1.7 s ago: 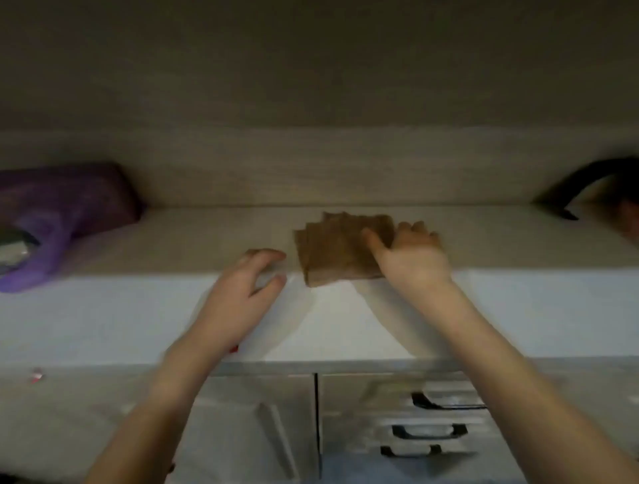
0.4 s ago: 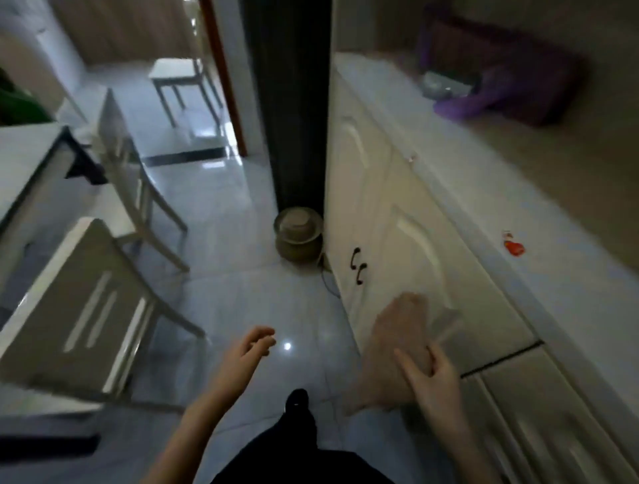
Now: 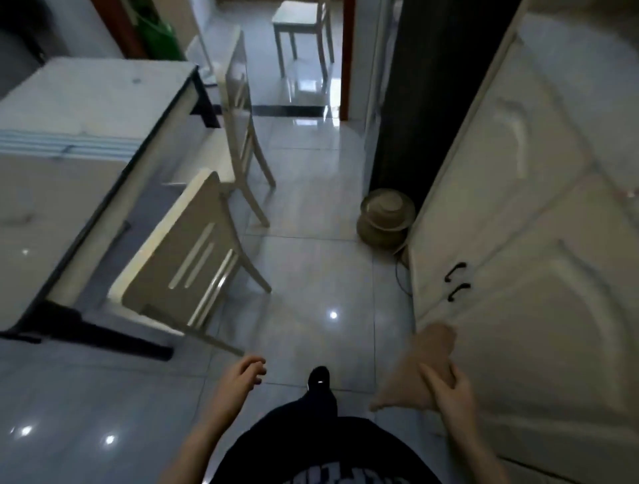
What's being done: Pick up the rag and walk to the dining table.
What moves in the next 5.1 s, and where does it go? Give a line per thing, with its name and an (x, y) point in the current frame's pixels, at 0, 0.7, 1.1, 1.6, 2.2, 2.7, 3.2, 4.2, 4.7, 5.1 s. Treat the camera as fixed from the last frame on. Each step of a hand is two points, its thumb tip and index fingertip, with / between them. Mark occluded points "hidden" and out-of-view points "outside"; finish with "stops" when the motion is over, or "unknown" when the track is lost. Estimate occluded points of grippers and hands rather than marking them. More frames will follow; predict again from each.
brown cloth rag: (418, 371) (389, 232) (378, 145) (342, 77) (344, 23) outside outside outside outside (54, 12)
left hand: (262, 366)/(268, 368) (269, 228)/(273, 233) (278, 156)/(285, 156) (269, 90)/(272, 90) (285, 18)/(289, 25) (257, 20)/(261, 18) outside outside (114, 7)/(115, 9) (94, 14)/(94, 18)
right hand: (422, 370)/(428, 361) (390, 229)/(394, 226) (377, 140)/(382, 144) (344, 75)/(345, 76) (347, 19)/(348, 19) outside outside outside outside (52, 10)/(50, 11)

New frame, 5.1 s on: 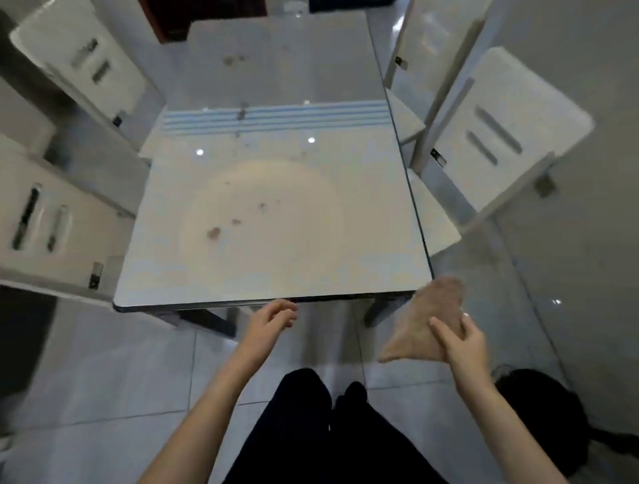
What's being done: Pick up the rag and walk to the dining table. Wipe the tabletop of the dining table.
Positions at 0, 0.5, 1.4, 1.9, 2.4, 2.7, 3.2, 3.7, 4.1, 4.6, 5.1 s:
brown cloth rag: (426, 322) (375, 230) (373, 153) (373, 224) (324, 147) (346, 185) (288, 181) (288, 153) (293, 164) (268, 189) (269, 191)
left hand: (293, 313)/(299, 313) (307, 244)/(305, 236) (294, 248)/(298, 226) (294, 249)/(298, 228) (293, 249)/(297, 228) (294, 249)/(297, 228) (293, 243)/(296, 229) (293, 248)/(296, 229) stops
right hand: (431, 321)/(434, 317) (378, 260)/(374, 252) (355, 145)/(362, 139) (357, 238)/(347, 229) (303, 147)/(302, 139) (332, 199)/(322, 195) (269, 187)/(263, 180) (265, 159)/(265, 151) (275, 174)/(270, 167) (253, 203)/(244, 198) (255, 205)/(246, 201)

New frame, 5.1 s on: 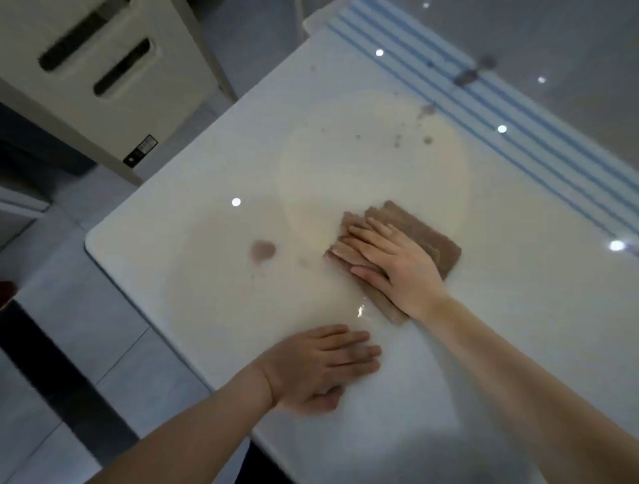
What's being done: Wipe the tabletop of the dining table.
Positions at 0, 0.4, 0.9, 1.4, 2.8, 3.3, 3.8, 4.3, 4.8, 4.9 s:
brown cloth rag: (393, 257) (470, 157) (506, 163) (446, 210) (324, 302) (383, 206) (351, 259) (236, 308) (384, 103) (382, 79)
left hand: (340, 384)/(373, 356) (341, 385)/(376, 357) (345, 388)/(378, 361) (346, 385)/(376, 359) (185, 244)/(190, 206) (184, 239)/(189, 203) (183, 239)/(190, 204) (182, 242)/(190, 207) stops
right hand: (354, 263)/(349, 237) (432, 140)/(444, 125) (471, 141)/(481, 123) (402, 205)/(400, 186) (280, 308)/(282, 280) (349, 186)/(363, 168) (315, 255)/(319, 233) (193, 319)/(192, 293) (349, 86)/(360, 71) (351, 53)/(365, 47)

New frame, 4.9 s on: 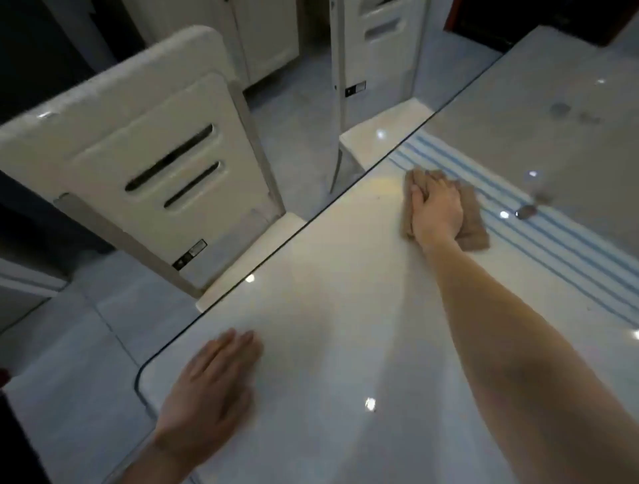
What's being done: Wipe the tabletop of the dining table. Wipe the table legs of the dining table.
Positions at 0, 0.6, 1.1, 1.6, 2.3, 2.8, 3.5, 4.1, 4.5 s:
brown cloth rag: (444, 210) (507, 233) (389, 301) (395, 379) outside hidden outside outside (213, 448)
left hand: (248, 382)/(257, 342) (247, 377)/(247, 343) (255, 370)/(251, 339) (247, 381)/(256, 339) (212, 412)/(235, 378) outside outside outside (208, 357)/(223, 346)
right hand: (416, 188)/(425, 180) (473, 212)/(478, 197) (348, 303)/(345, 280) (350, 363)/(356, 335) outside unknown

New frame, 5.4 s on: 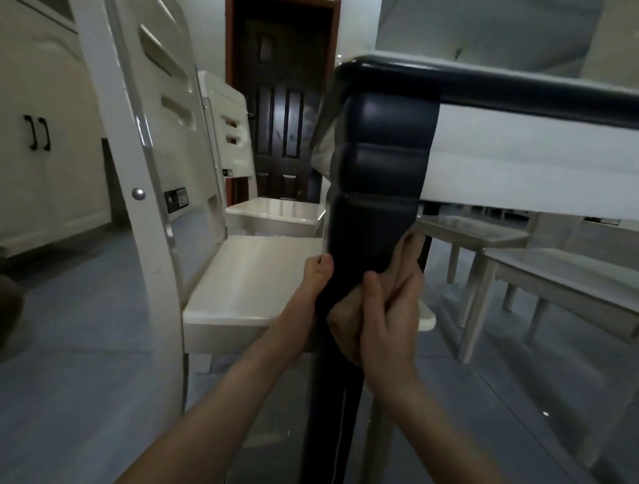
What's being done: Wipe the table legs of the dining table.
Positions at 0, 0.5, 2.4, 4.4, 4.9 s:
brown cloth rag: (377, 296) (407, 153) (355, 342) hidden hidden
left hand: (331, 256)/(344, 262) (327, 265)/(332, 269) (344, 276)/(342, 278) unknown
right hand: (372, 272)/(409, 238) (351, 163)/(357, 116) (357, 333)/(384, 308) unknown

